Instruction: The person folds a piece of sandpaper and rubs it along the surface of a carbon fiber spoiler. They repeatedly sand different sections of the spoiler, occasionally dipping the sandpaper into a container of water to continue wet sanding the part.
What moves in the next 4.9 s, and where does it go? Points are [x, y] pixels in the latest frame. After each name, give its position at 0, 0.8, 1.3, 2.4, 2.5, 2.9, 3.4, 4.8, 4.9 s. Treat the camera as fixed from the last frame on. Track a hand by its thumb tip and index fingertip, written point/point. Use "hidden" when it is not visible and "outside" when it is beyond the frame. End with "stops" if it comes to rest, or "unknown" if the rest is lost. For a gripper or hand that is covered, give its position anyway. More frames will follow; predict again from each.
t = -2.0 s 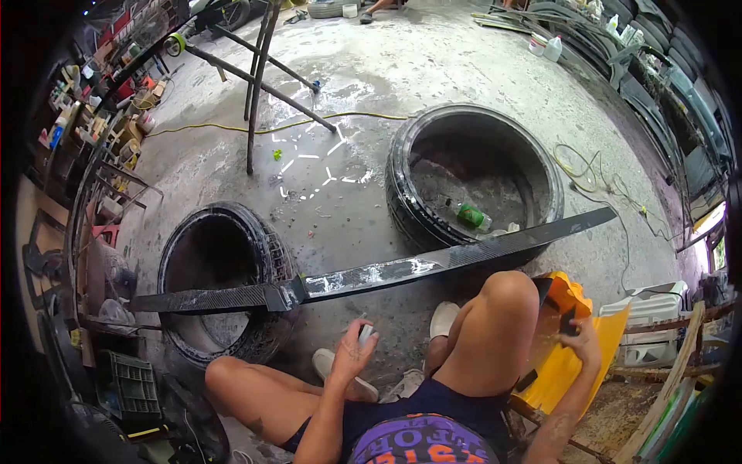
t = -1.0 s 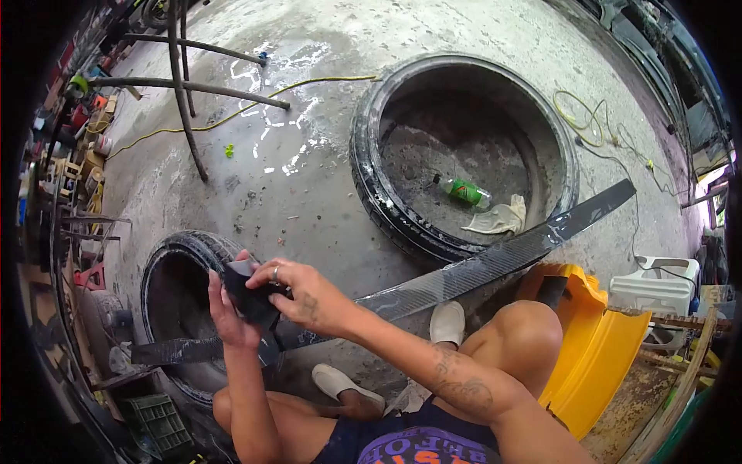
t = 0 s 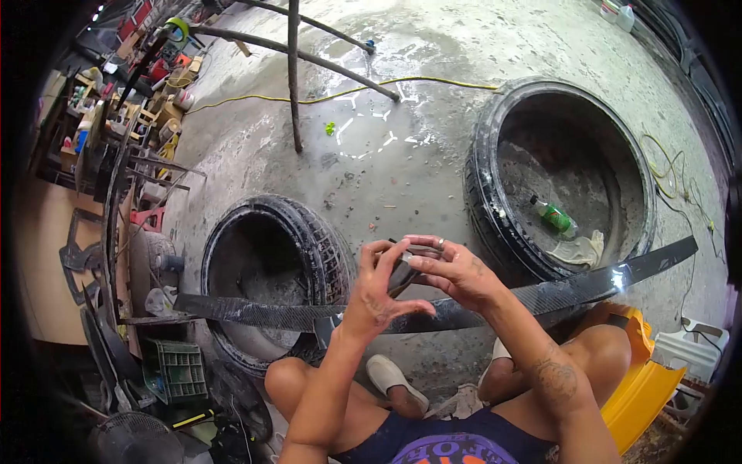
gray sandpaper piece: [400, 267] [352, 262] [358, 266] [379, 260] [370, 281] [374, 296] hidden [462, 337] [479, 337]
black sanding pad: [401, 276] [375, 254] [413, 265] [405, 288] [403, 281] [405, 250] [388, 266] [418, 340] [435, 344]
left hand: [432, 311]/[404, 242] [362, 256]/[358, 240] [338, 248]/[358, 239] [359, 260]/[381, 242] [357, 263]/[376, 240] [348, 276]/[372, 242] [376, 272]/[374, 254] [426, 344]/[449, 303] [461, 351]/[466, 310]
right hand: [419, 254]/[406, 244] [430, 240]/[425, 237] [437, 249]/[418, 243] [413, 287]/[408, 263] [415, 275]/[417, 260] [428, 259]/[426, 238] [419, 264]/[419, 259] [485, 346]/[480, 235] [540, 331]/[537, 240]

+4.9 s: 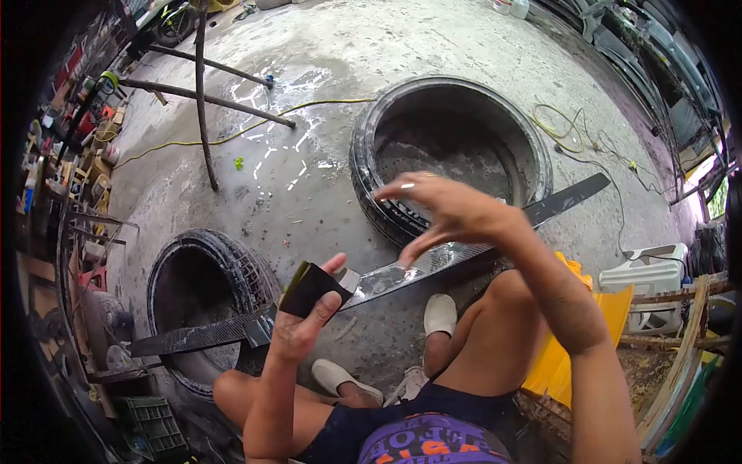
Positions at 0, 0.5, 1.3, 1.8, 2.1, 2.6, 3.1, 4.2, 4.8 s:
gray sandpaper piece: [349, 281] [375, 264] hidden hidden hidden hidden [401, 248] hidden hidden
black sanding pad: [313, 291] [359, 270] [392, 271] [411, 262] [417, 259] [413, 262] [387, 249] [398, 265] [422, 259]
left hand: [334, 292]/[334, 261] [373, 277]/[369, 255] [396, 276]/[401, 259] [412, 265]/[415, 251] [419, 260]/[422, 247] [415, 265]/[417, 254] [399, 257]/[399, 237] [398, 271]/[408, 256] [421, 263]/[429, 248]
right hand: [409, 268]/[378, 193] [493, 258]/[470, 229] stops

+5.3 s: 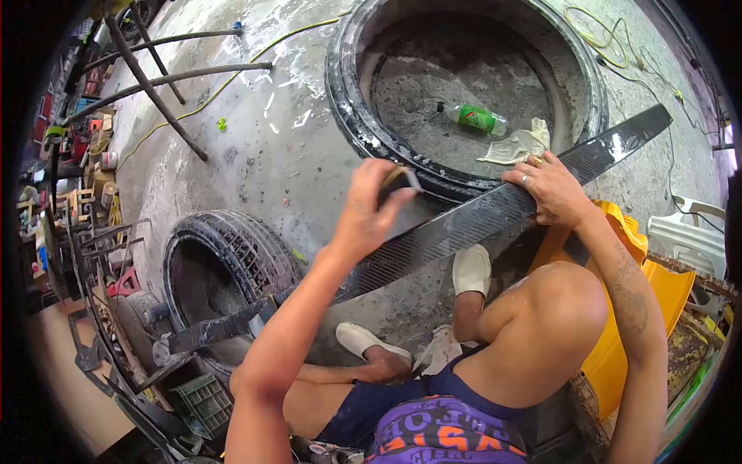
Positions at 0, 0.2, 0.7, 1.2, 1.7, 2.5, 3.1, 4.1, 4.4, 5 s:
gray sandpaper piece: [412, 180] [402, 247] [408, 243] [413, 238] hidden hidden [421, 241] hidden hidden hidden
black sanding pad: [394, 183] [385, 252] [438, 228] [400, 248] [426, 236] [415, 243] [407, 249] [464, 217] [454, 229] [421, 241]
left hand: [409, 195]/[400, 173] [396, 258]/[394, 235] [438, 232]/[444, 214] [411, 249]/[408, 229] [432, 236]/[428, 220] [453, 225]/[451, 209] [425, 251]/[424, 233] [470, 213]/[465, 199] [463, 223]/[456, 207] [437, 237]/[432, 220]

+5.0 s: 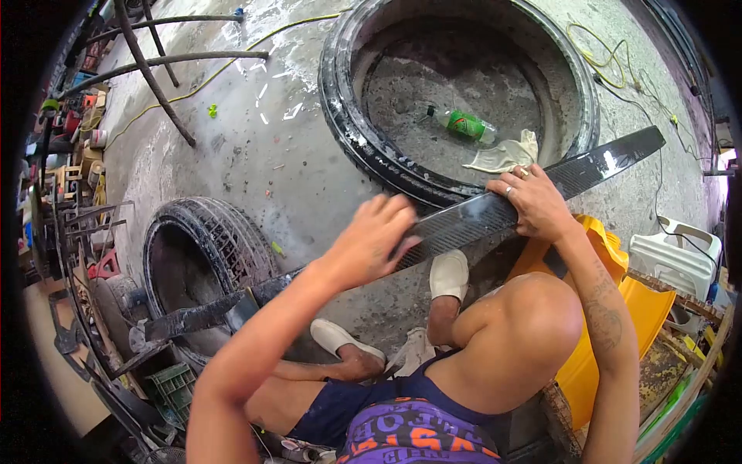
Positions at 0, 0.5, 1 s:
black sanding pad: [400, 242] [375, 251] [399, 236]
left hand: [416, 240]/[412, 222] [385, 252]/[384, 234] [405, 245]/[414, 224]

